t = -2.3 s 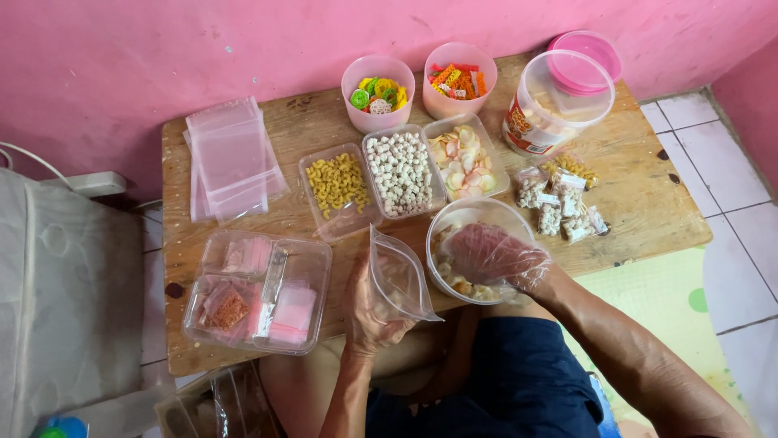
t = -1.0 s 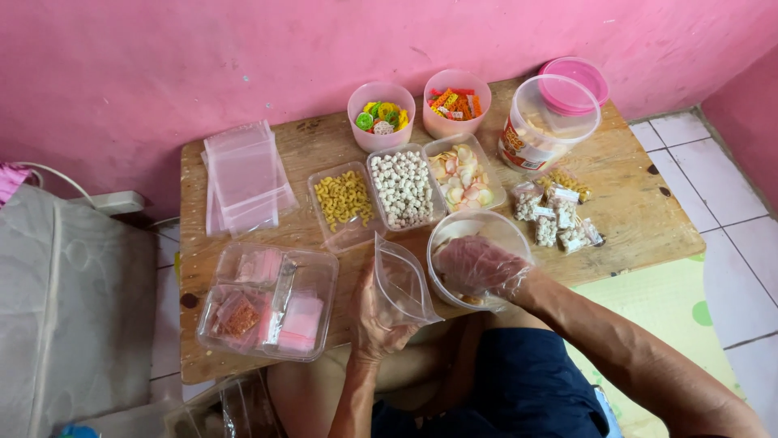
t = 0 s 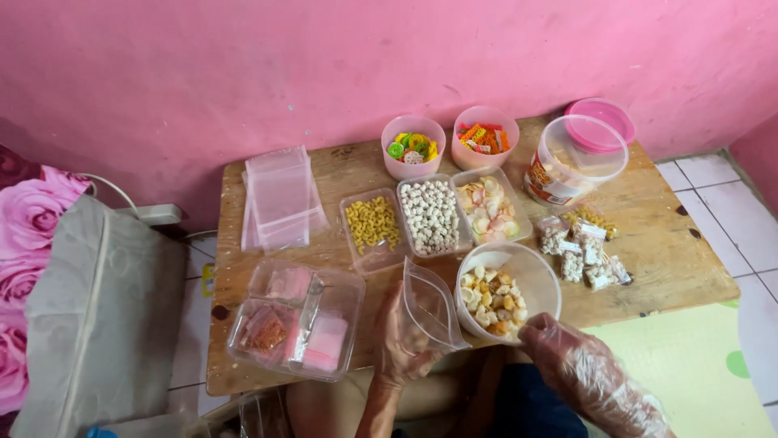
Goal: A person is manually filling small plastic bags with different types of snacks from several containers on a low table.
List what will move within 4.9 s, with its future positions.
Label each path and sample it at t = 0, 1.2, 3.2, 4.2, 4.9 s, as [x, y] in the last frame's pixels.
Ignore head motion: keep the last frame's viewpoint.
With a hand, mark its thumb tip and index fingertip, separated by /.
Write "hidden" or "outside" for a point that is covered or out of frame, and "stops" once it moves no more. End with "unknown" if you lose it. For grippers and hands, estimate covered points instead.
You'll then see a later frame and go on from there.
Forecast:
clear round tub of beige snacks: [507, 293] [352, 154] stops
clear tub with red label: [573, 162] [573, 162] [531, 286] [540, 275] [546, 283]
large pale cracker: hidden hidden hidden [424, 296] [423, 321]
right hand: [529, 357]/[522, 339] [382, 182]/[378, 155] [519, 278]/[525, 290] [453, 320]/[455, 323] [574, 337]/[569, 332]

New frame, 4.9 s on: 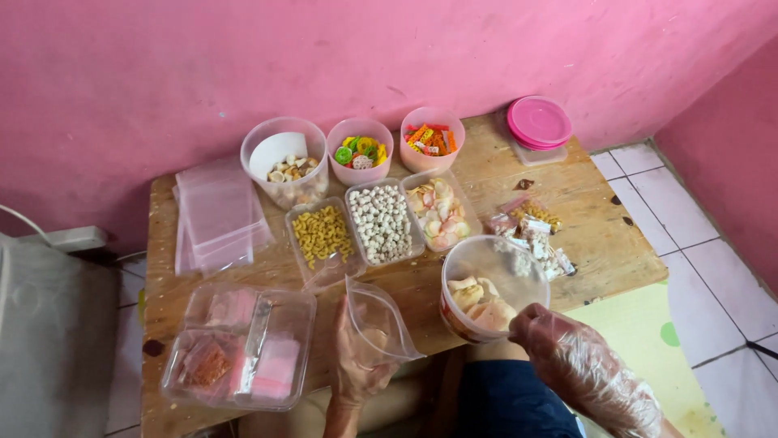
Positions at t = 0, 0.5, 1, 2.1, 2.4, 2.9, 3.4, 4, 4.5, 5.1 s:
clear tub with red label: [492, 288] [518, 136] [508, 153] stops
pink bowl of colorful wheel snacks: [360, 151] [360, 151] [360, 151] [444, 293] [437, 305] stops
right hand: [523, 340]/[517, 335] [518, 164]/[518, 172] [405, 163]/[396, 153] [486, 343]/[469, 327] [463, 347]/[458, 340] [425, 299]/[434, 284] [398, 300]/[403, 304] [429, 281]/[428, 274] [399, 284]/[397, 287] [410, 295]/[419, 286]

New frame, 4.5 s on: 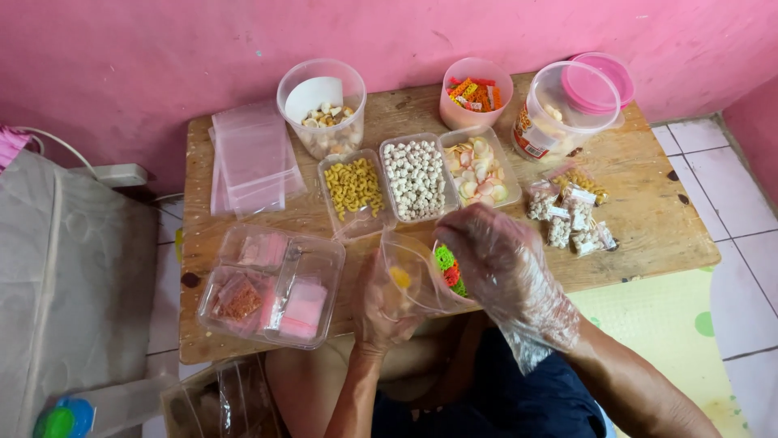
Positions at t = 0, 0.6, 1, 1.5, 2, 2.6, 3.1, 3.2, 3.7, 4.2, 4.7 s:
pink bowl of colorful wheel snacks: [469, 260] [469, 260] [469, 260] [475, 258] [441, 93] [400, 98] [399, 106] stops
pink bowl of colorful stick snacks: [475, 94] [475, 94] [475, 94] [475, 94] [475, 94] [475, 94] [472, 68] [473, 54] [481, 255] [474, 263] [474, 263]
yellow wheel snack: [400, 277] [388, 286] stops
green wheel snack: hidden [450, 241] [424, 246] [390, 306] stops
left hand: [438, 315]/[378, 250] [440, 313]/[379, 250] [433, 316]/[378, 250] [434, 306]/[375, 249] [430, 307]/[373, 251] [432, 304]/[376, 249] [425, 305]/[376, 247] [425, 307]/[374, 247] [428, 302]/[371, 247] [436, 310]/[375, 248] [433, 310]/[377, 248]
right hand: [437, 230]/[436, 233] [441, 248]/[451, 241] [429, 242]/[435, 239] [489, 321]/[480, 297] [451, 148]/[449, 149] [417, 109]/[421, 110] [476, 101]/[468, 106] [475, 98]/[471, 99] [502, 306]/[491, 294] [458, 253]/[454, 253] [454, 245]/[461, 224]

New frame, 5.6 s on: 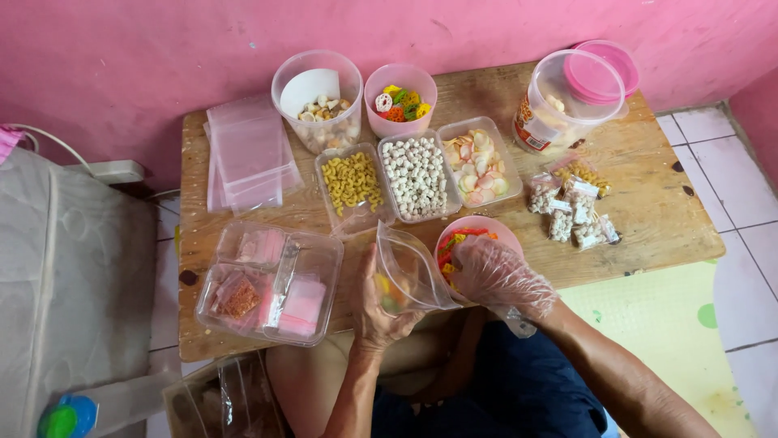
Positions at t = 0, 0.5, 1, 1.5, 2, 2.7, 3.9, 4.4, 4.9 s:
pink bowl of colorful stick snacks: [478, 258] [478, 258] [478, 258] [478, 258] [478, 258] [478, 258] [478, 258] [480, 257] [505, 117]
yellow lattice stick snack: hidden [459, 217] [385, 293] [385, 290] [383, 289] [384, 292] [382, 291] hidden hidden
right hand: [454, 278]/[463, 271] [447, 233]/[462, 209] [477, 233]/[476, 230] [494, 258]/[499, 251] [482, 245]/[482, 237] [469, 230]/[472, 230] [433, 241]/[427, 232] [496, 315]/[492, 294] [509, 167]/[509, 163]

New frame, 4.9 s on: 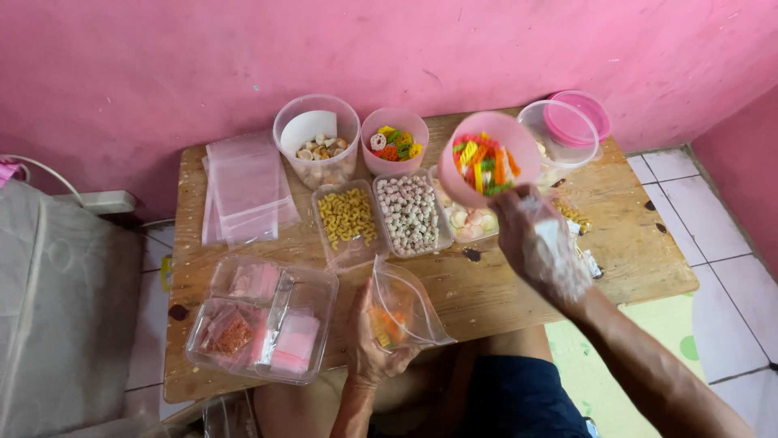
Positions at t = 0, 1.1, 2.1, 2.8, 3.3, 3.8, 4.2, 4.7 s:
clear zip bag: [402, 309] [393, 296] [400, 299] [404, 298] [406, 296] [411, 294] stops
pink bowl of colorful stick snacks: [489, 159] [460, 134] stops
clear tray of pink-edged crackers: [468, 218] [472, 215] [483, 275] stops
left hand: [424, 339]/[368, 283] [426, 332]/[363, 284] [439, 321]/[371, 285] [441, 323]/[375, 285] [434, 323]/[376, 283] [441, 325]/[379, 285] [431, 319]/[373, 283] [436, 325]/[377, 284]
right hand: [495, 204]/[494, 200] [484, 266]/[477, 254] [474, 283]/[481, 264] [482, 275]/[489, 270] [461, 247]/[465, 241] [462, 298]/[463, 284] [478, 262]/[488, 255] [472, 265]/[473, 256]

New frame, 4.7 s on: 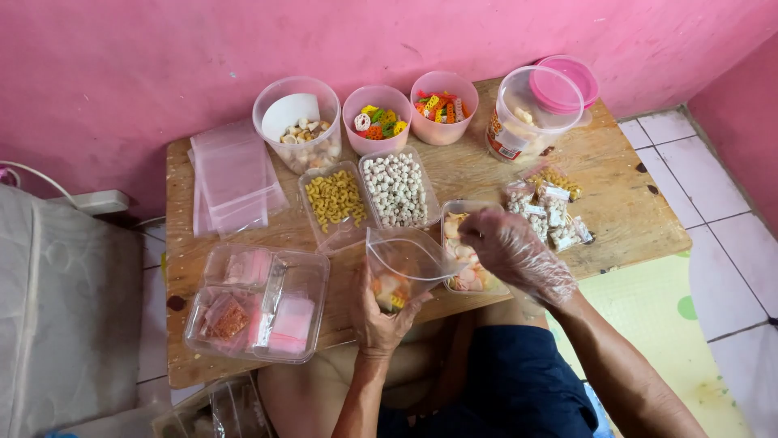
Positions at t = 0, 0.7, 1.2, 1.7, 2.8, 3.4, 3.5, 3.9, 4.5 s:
right hand: [461, 237]/[462, 228] [482, 233]/[475, 222] [459, 216]/[457, 209] [460, 253]/[469, 248] [465, 238]/[468, 236] [426, 235]/[426, 230] [453, 218]/[450, 215] [457, 280]/[458, 267] [439, 233]/[438, 226]

